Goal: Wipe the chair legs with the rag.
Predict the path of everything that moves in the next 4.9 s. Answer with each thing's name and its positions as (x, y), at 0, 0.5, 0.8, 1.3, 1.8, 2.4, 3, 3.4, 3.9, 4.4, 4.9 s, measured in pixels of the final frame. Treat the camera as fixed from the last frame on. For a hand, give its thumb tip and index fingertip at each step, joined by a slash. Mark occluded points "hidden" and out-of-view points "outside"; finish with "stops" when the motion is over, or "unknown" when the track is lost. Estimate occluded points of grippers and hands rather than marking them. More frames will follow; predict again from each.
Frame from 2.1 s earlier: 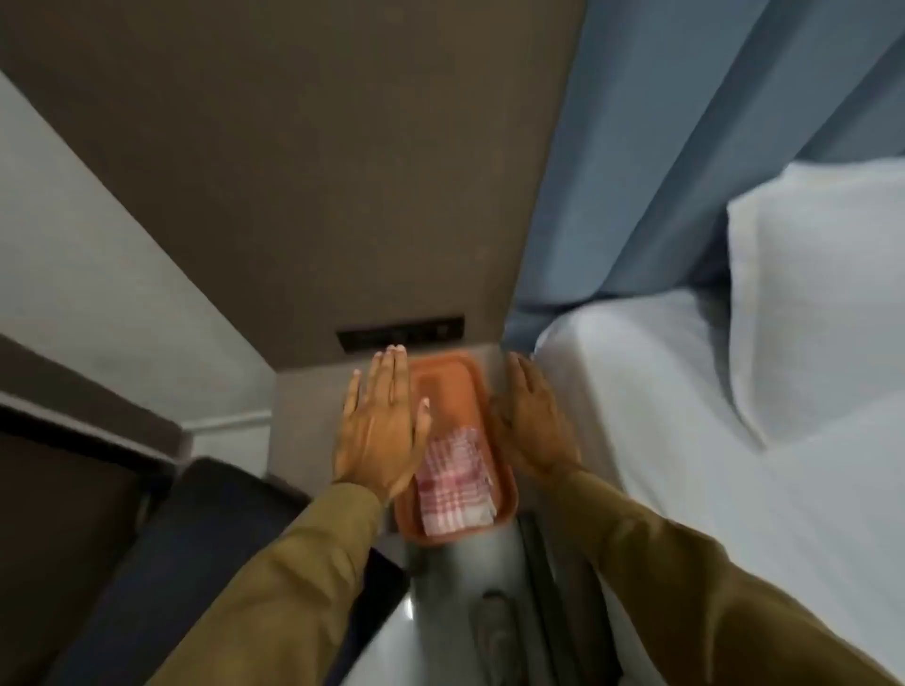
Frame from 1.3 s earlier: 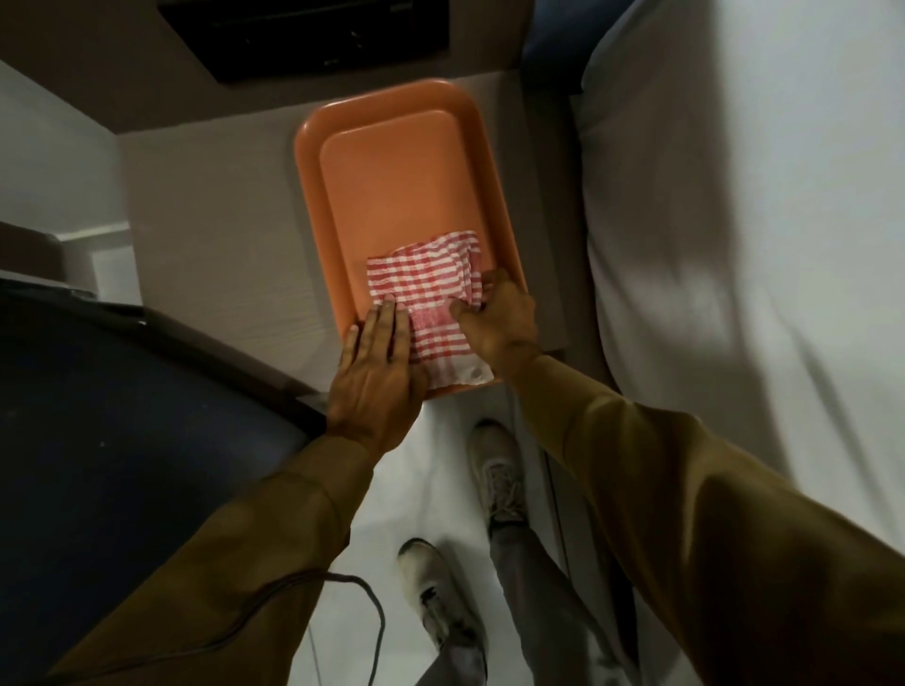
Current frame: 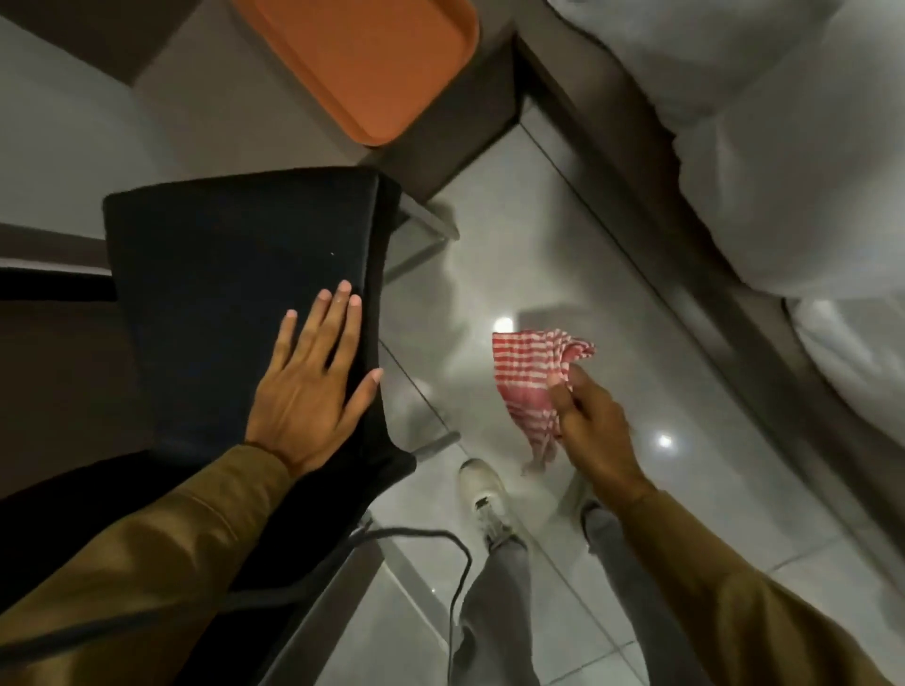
red and white checked rag: (533, 382) (523, 463) (487, 467) (428, 438) (427, 438) (439, 435) (440, 434) (418, 439) (442, 432) (440, 433) (424, 442)
left hand: (378, 367)/(351, 298) (410, 370)/(389, 312) (411, 387)/(390, 328) (406, 384)/(381, 328) (403, 385)/(390, 327) (394, 377)/(372, 320) stops
right hand: (557, 377)/(543, 366) (518, 492)/(510, 481) (473, 501)/(463, 494) (428, 482)/(419, 465) (425, 471)/(415, 460) (436, 459)/(435, 447) (436, 455)/(433, 446) (418, 474)/(408, 460) (436, 454)/(434, 443) (436, 457)/(431, 449) (420, 479)/(414, 456)

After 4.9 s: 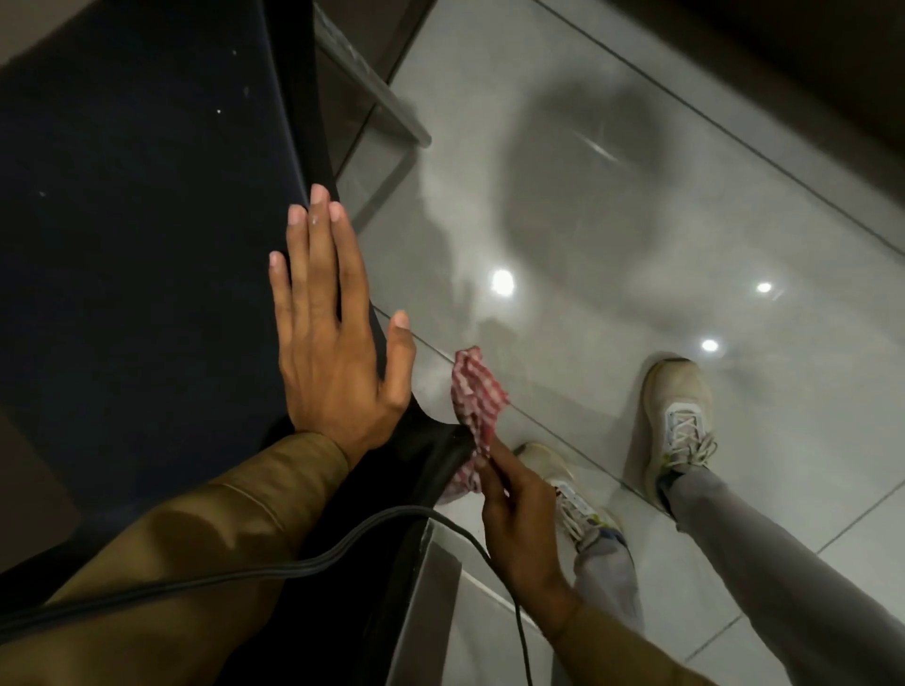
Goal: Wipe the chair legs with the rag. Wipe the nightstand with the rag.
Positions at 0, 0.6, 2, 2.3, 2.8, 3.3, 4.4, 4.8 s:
red and white checked rag: (477, 403) (470, 405) (558, 200) (451, 54) outside (346, 3) outside (379, 64)
left hand: (394, 307)/(324, 213) (395, 299)/(323, 211) outside outside outside outside outside outside
right hand: (489, 457)/(470, 427) (485, 452)/(462, 426) (572, 230)/(570, 206) (468, 79)/(456, 68) (361, 62)/(334, 40) (364, 48)/(341, 32) (341, 19)/(328, 6) (387, 69)/(380, 71)

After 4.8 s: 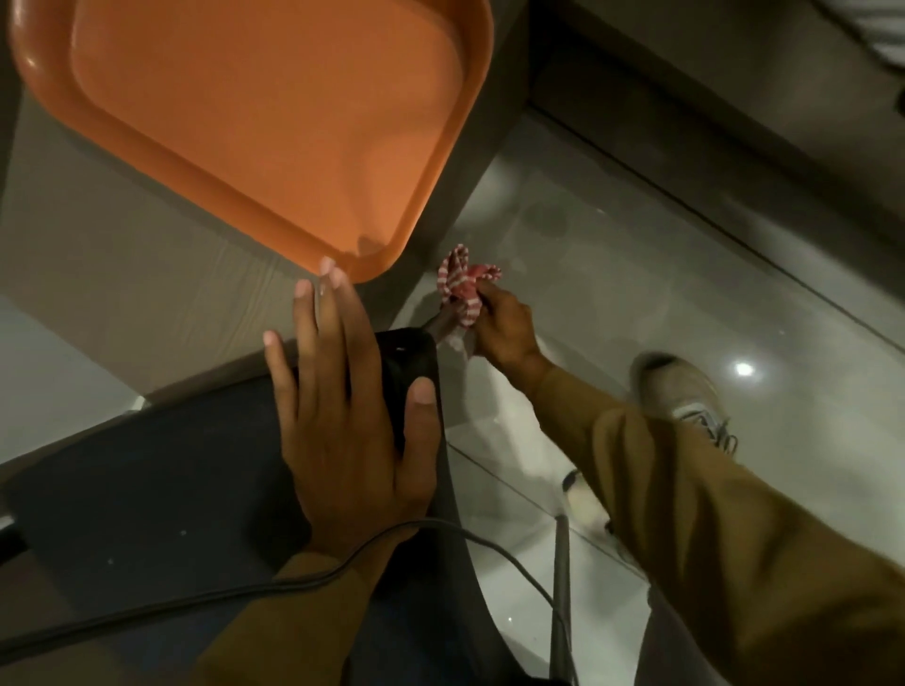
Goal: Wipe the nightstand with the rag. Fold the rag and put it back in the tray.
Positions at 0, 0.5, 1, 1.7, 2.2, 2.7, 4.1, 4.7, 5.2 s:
red and white checked rag: (464, 289) (467, 289) (443, 303) (457, 302) (480, 275) (446, 299) (421, 174) (276, 72) (207, 53)
left hand: (410, 369)/(336, 285) (414, 367)/(338, 280) (421, 360)/(340, 279) (417, 366)/(340, 280) (418, 371)/(346, 285) (435, 366)/(343, 280) (361, 230)/(346, 231) (14, 71)/(92, 19) (94, 53)/(123, 45)
right hand: (475, 300)/(463, 288) (484, 303)/(473, 295) (449, 350)/(426, 335) (468, 342)/(447, 337) (488, 297)/(480, 288) (461, 330)/(434, 323) (425, 36)/(389, 28) (366, 25)/(330, 26) (185, 7)/(211, 29)

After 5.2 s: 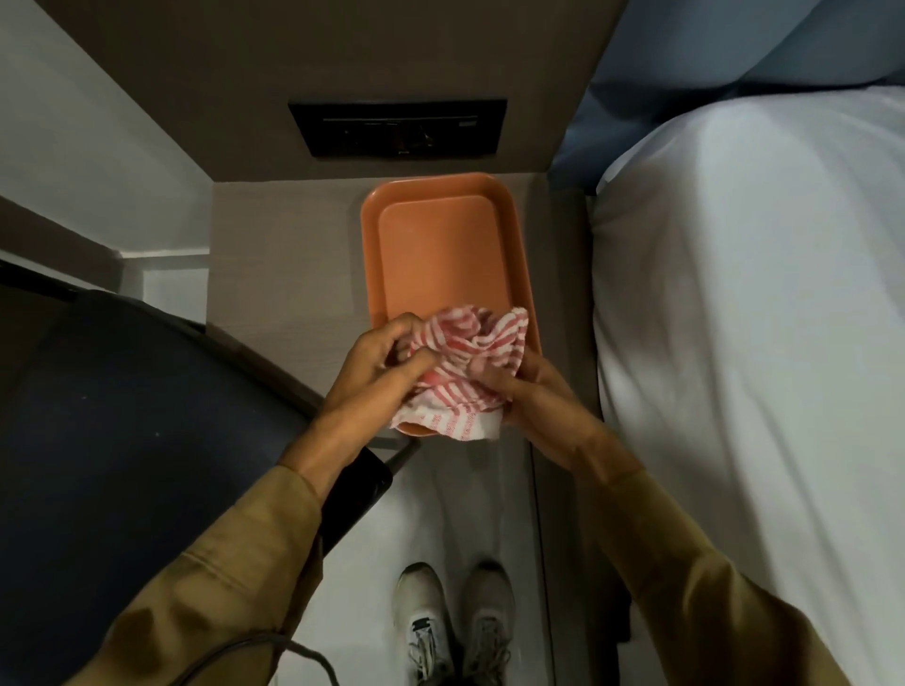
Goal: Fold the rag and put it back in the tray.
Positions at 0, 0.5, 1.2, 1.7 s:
left hand: (437, 349)/(443, 342) (452, 381)/(408, 312) (458, 405)/(428, 321) (448, 410)/(407, 312)
right hand: (470, 367)/(464, 343) (488, 357)/(505, 318) (471, 409)/(479, 333) (463, 391)/(485, 319)

